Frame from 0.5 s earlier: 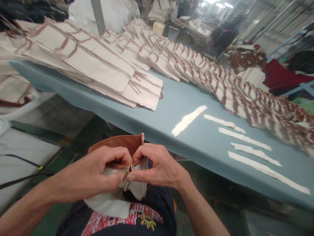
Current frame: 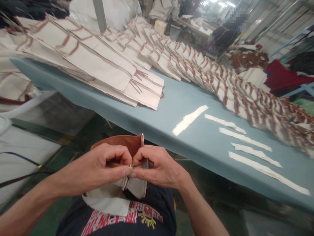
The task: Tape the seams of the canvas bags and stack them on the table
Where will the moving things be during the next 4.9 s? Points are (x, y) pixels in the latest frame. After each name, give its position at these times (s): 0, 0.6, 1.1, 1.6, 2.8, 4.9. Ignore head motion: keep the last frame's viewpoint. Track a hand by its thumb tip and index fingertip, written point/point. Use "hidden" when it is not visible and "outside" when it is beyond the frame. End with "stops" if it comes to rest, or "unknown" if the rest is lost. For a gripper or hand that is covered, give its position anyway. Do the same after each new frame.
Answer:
cream canvas bag with brown lining: (126, 172) (124, 174) (122, 174) (120, 175) (125, 177) (134, 188)
left hand: (129, 169)/(120, 174) (125, 169)/(120, 177) (123, 168)/(119, 176) (122, 164)/(115, 174) (121, 171)/(112, 181) (113, 160)/(109, 174)
right hand: (121, 176)/(135, 171) (119, 178)/(134, 172) (127, 167)/(129, 168) (126, 162)/(124, 168) (134, 172)/(132, 179) (136, 168)/(145, 167)

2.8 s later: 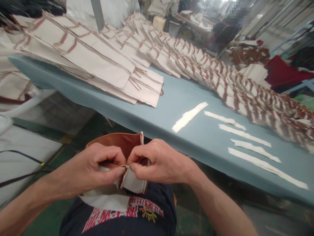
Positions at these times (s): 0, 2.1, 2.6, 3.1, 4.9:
cream canvas bag with brown lining: (125, 172) (134, 181) (138, 180) (138, 179) (115, 185)
left hand: (121, 166)/(112, 175) (113, 155)/(109, 168) (117, 158)/(130, 164) unknown
right hand: (134, 167)/(132, 173) (136, 162)/(144, 160) (133, 159)/(142, 161) (111, 154)/(134, 170) (95, 198)/(126, 192)

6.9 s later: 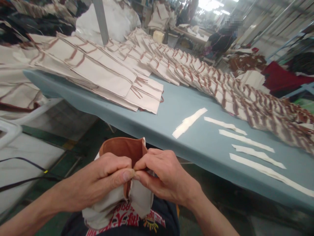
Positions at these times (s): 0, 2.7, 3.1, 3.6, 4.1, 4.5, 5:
cream canvas bag with brown lining: (125, 184) (145, 177) (144, 185) (143, 180) (142, 182) (133, 187) (135, 183)
left hand: (135, 169)/(116, 190) (114, 172)/(115, 168) (132, 165)/(137, 176) (135, 165)/(126, 182) (135, 162)/(122, 183) (132, 179)/(116, 191) (129, 174)/(117, 185)
right hand: (129, 173)/(136, 180) (149, 172)/(158, 180) (143, 172)/(157, 179) (132, 180)/(147, 169) (134, 173)/(145, 173) (124, 179)/(142, 175) (136, 173)/(139, 176)

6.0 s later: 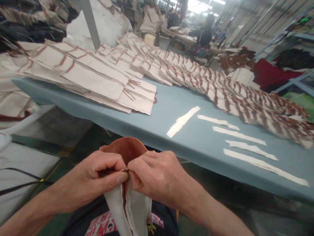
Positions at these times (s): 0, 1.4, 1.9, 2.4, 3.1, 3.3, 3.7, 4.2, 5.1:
cream canvas bag with brown lining: (127, 185) (125, 188) (123, 187) (131, 189) (130, 192) (132, 191) (131, 186) (132, 189) (120, 191)
left hand: (125, 172)/(108, 186) (122, 171)/(119, 184) (114, 174)/(118, 181) (107, 172)/(121, 180) (117, 167)/(111, 181) (115, 165)/(111, 174) (116, 161)/(111, 179) (104, 178)/(124, 183) (105, 179)/(111, 181)
right hand: (135, 163)/(135, 179) (127, 179)/(129, 177) (125, 176)/(130, 179) (126, 178)/(133, 179) (122, 175)/(131, 176) (123, 173)/(136, 170) (127, 169)/(132, 170) (109, 192)/(127, 180) (122, 186)/(125, 187)

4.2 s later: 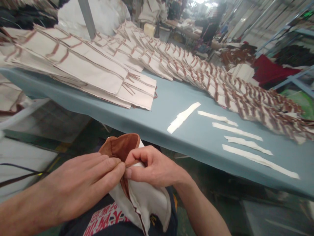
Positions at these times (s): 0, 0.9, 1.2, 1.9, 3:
cream canvas bag with brown lining: (135, 185) (123, 188) (123, 185) (133, 181) (137, 169)
left hand: (106, 174)/(126, 179) (107, 175)/(114, 177) (115, 167)/(111, 181) (115, 176)/(123, 169) (138, 148)/(130, 162)
right hand: (112, 189)/(130, 176) (125, 182)/(128, 183) (130, 177)/(130, 180) (135, 171)/(134, 177) (143, 150)/(143, 158)

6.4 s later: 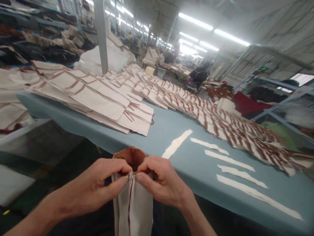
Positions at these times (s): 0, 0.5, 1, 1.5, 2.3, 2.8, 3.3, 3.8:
cream canvas bag with brown lining: (132, 193) (122, 202) (118, 213) (118, 213) (118, 215) (118, 216) stops
left hand: (125, 175)/(125, 186) (118, 191)/(112, 212) (121, 199)/(108, 220) (121, 198)/(111, 222) (121, 199)/(110, 222) (120, 205)/(109, 224) (118, 208)/(111, 222) (120, 204)/(114, 221)
right hand: (133, 175)/(137, 181) (112, 215)/(128, 201) (111, 214)/(132, 208) (120, 207)/(128, 209) (118, 214)/(127, 209) (116, 217)/(126, 212) (113, 218)/(128, 211) (111, 216)/(128, 210)

